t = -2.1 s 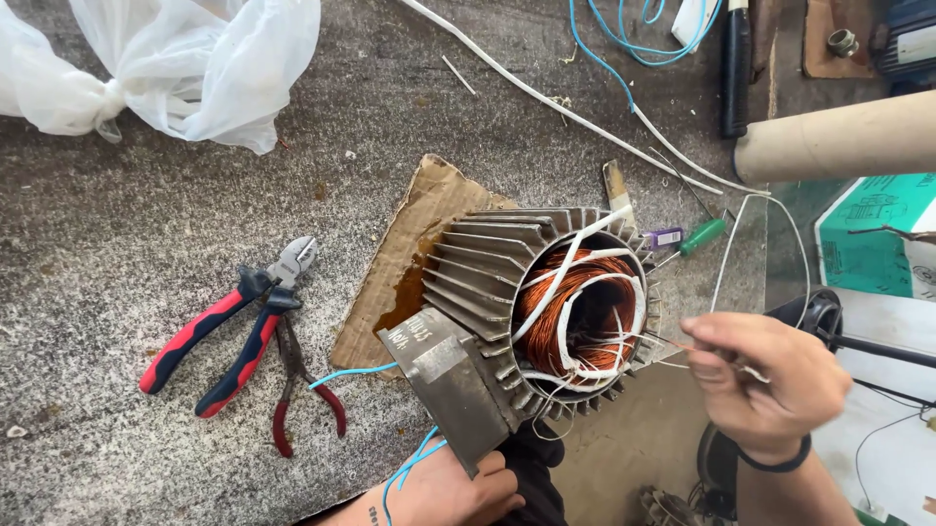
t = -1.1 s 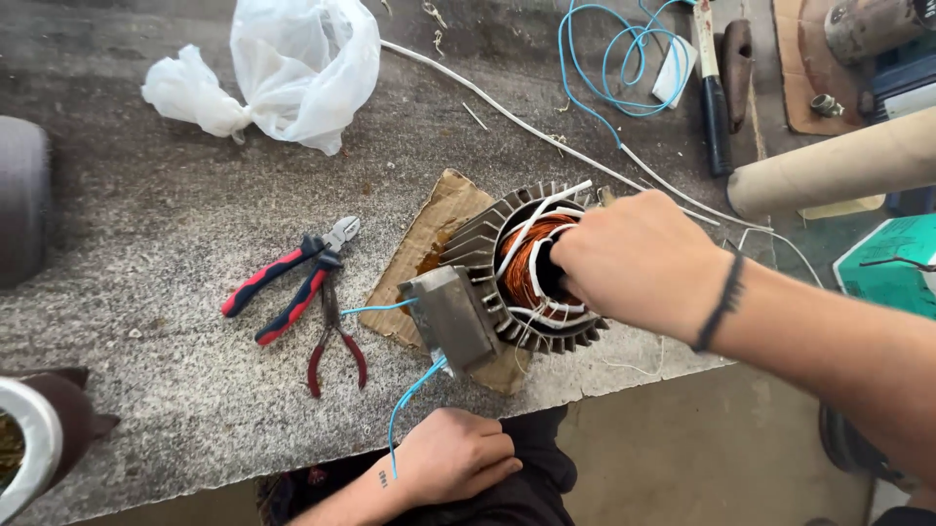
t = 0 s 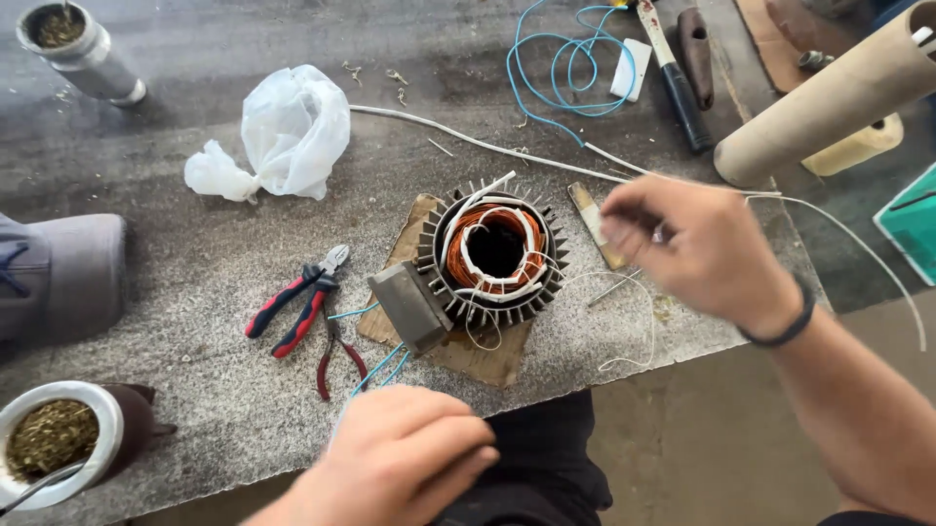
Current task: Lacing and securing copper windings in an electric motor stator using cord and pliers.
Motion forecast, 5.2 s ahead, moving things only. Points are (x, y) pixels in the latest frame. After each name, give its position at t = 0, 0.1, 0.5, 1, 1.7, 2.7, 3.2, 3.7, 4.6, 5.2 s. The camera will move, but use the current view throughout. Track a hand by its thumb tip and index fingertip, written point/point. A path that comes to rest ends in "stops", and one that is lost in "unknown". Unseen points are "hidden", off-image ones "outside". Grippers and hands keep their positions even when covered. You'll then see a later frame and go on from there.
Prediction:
finned motor stator with copper windings: (483, 263) (483, 263) (480, 270) (479, 268) (484, 283) (506, 279) (490, 253) (482, 249) (478, 251) (476, 253)
thin white lacing cord: (636, 307) (636, 307) (645, 353) (660, 362) (646, 317) (679, 179) (565, 305) (561, 293) (556, 282) (550, 279)
left hand: (498, 455)/(484, 441) (469, 413)/(457, 401) (465, 252)/(446, 246) (457, 221)/(438, 226) (464, 249)/(452, 259) (551, 242)/(538, 242) (542, 272)/(526, 272) (540, 271)/(541, 259) (537, 262)/(537, 263) (533, 256)/(530, 269)
right hand: (601, 232)/(603, 218) (580, 284)/(589, 256) (580, 247)/(583, 246) (580, 261)/(581, 256) (467, 239)/(482, 238) (748, 79)/(755, 105) (546, 239)/(546, 234) (551, 225)/(562, 243) (548, 226)/(575, 247) (549, 234)/(574, 253)

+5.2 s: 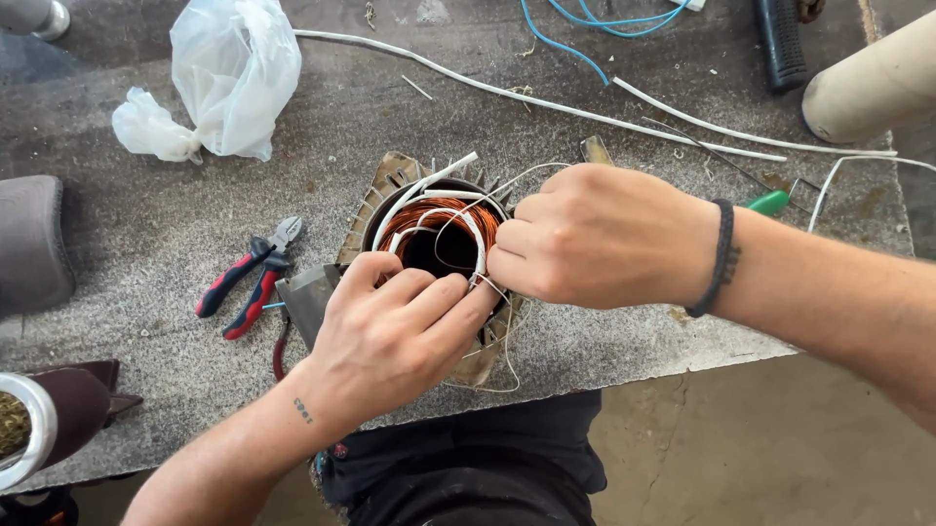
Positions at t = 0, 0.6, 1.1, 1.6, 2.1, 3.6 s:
left hand: (472, 289)/(475, 299) (479, 308)/(470, 298) (479, 306)/(485, 292) (477, 308)/(467, 309) (472, 309)/(480, 305) (478, 306)/(493, 287)
right hand: (519, 239)/(550, 268) (499, 255)/(540, 279) (511, 246)/(554, 271) (508, 260)/(544, 282) (512, 267)/(546, 294) (513, 227)/(531, 251)

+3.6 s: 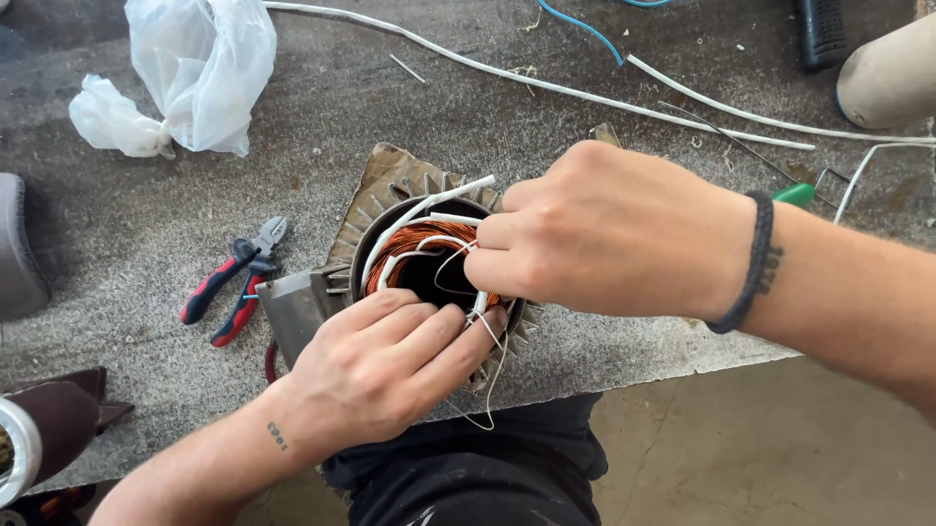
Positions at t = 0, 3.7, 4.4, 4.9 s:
finned motor stator with copper windings: (427, 275) (464, 303) (440, 289) (440, 289)
thin white lacing cord: (494, 343) (934, 473) (630, 507) (547, 268)
orange wire lacing needle: hidden hidden (437, 513) (379, 458)
left hand: (479, 343)/(495, 318) (550, 373)/(566, 348) outside/(422, 514) (350, 447)/(354, 476)
right hand: (517, 245)/(537, 274) outside (455, 488)/(424, 442) outside

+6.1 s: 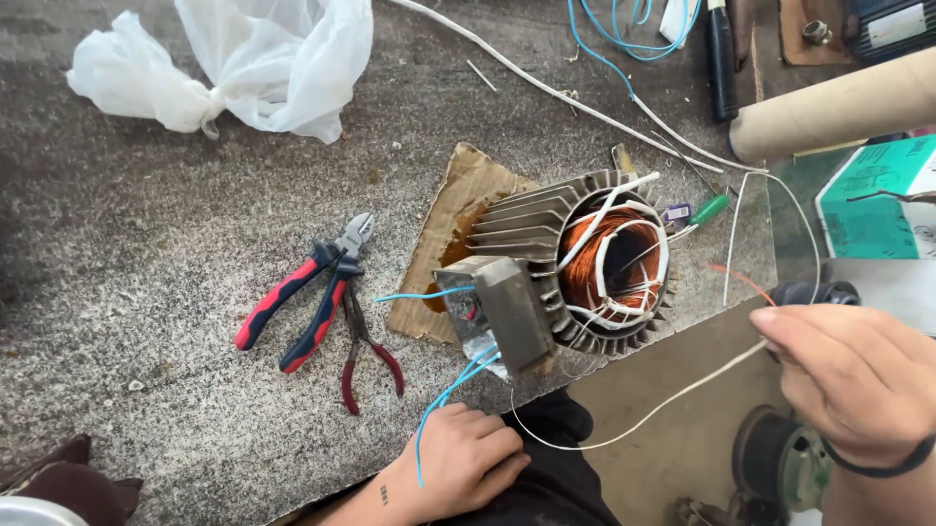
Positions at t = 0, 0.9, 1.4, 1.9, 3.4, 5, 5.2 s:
finned motor stator with copper windings: (567, 267) (567, 267) (567, 267) (567, 267) (567, 267) (821, 359) (845, 369)
thin white lacing cord: (651, 413) (611, 403) (602, 453) (617, 459) (678, 272) hidden outside
orange wire lacing needle: (743, 282) (709, 273) (692, 276) (730, 298) (696, 266) hidden hidden
left hand: (529, 458)/(503, 456) (524, 456)/(493, 456) (526, 451)/(499, 452) (528, 447)/(508, 445) (642, 297)/(628, 319) (769, 300)/(745, 243) (781, 263)/(744, 260)
right hand: (785, 320)/(764, 315) (732, 312)/(714, 300) (675, 362)/(665, 353) (695, 368)/(687, 356) (714, 269)/(707, 264) unknown

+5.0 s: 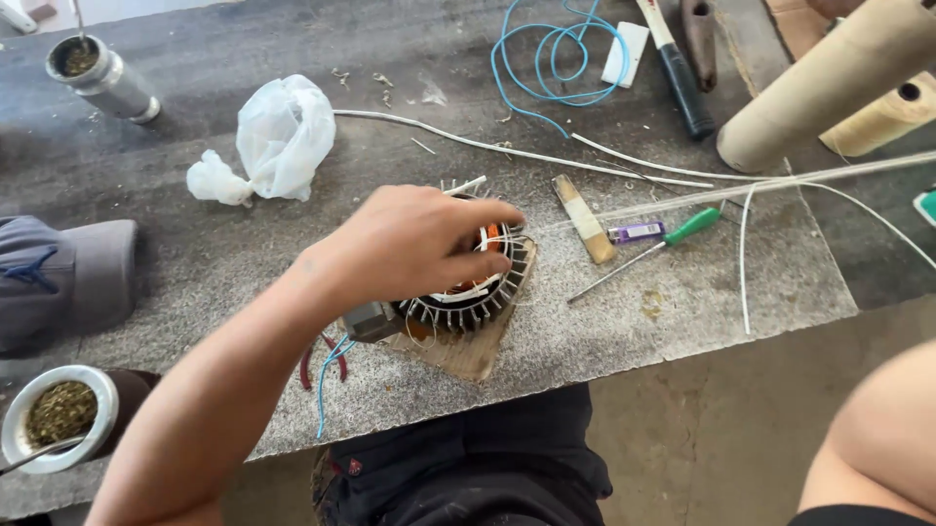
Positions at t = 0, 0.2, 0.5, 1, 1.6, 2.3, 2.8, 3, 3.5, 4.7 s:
finned motor stator with copper windings: (456, 275) (459, 277) (459, 277) (459, 277) (440, 266) stops
thin white lacing cord: hidden (767, 198) (532, 182) (629, 175) (608, 209) (519, 192) (516, 191) (518, 189) (518, 185) (561, 255)
orange wire lacing needle: hidden hidden (853, 230) (679, 138) (794, 221) hidden hidden hidden hidden hidden
left hand: (506, 255)/(514, 218) (539, 228)/(517, 232) (586, 120)/(556, 150) (564, 135)/(588, 76) (482, 217)/(487, 214) (431, 202)/(478, 201) (414, 216)/(425, 207) (412, 217)/(430, 195) (415, 211)/(444, 202) (439, 195)/(468, 183)

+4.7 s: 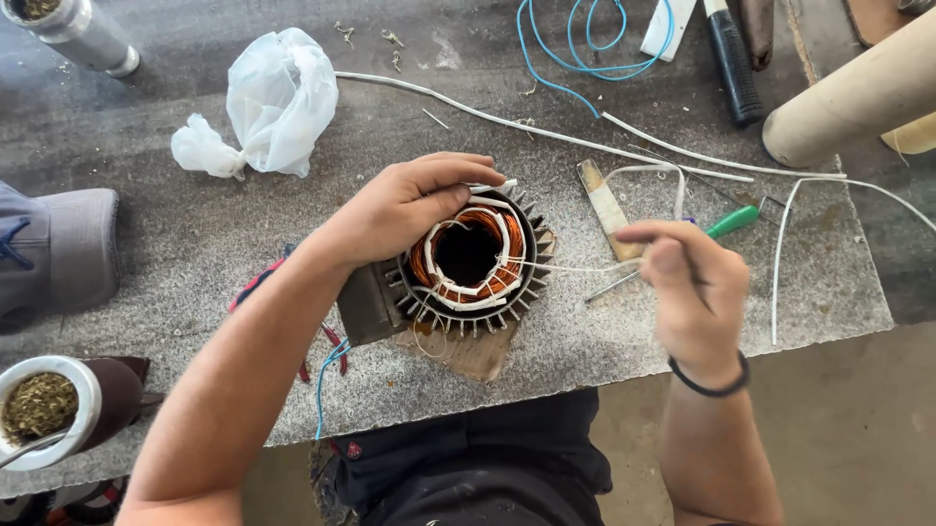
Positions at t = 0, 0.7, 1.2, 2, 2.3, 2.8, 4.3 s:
finned motor stator with copper windings: (458, 260) (462, 258) (462, 258) (428, 259) (411, 274) (403, 299) (446, 295)
thin white lacing cord: (600, 267) (491, 338) (592, 425) (549, 346) (552, 345) (530, 330) (515, 364)
orange wire lacing needle: hidden hidden (519, 249) (596, 233) (576, 225) (518, 216) (499, 227)
left hand: (465, 191)/(498, 178) (463, 253)/(471, 269) (499, 235)/(502, 228) (392, 267)/(429, 181) (375, 283)/(389, 223) (370, 293)/(378, 243) (449, 209)/(447, 217)
right hand: (653, 242)/(616, 235) (536, 319)/(505, 277) (609, 319)/(632, 319) (598, 241)/(627, 243) (588, 238)/(623, 245) (546, 229)/(567, 229) (526, 307)/(545, 318)

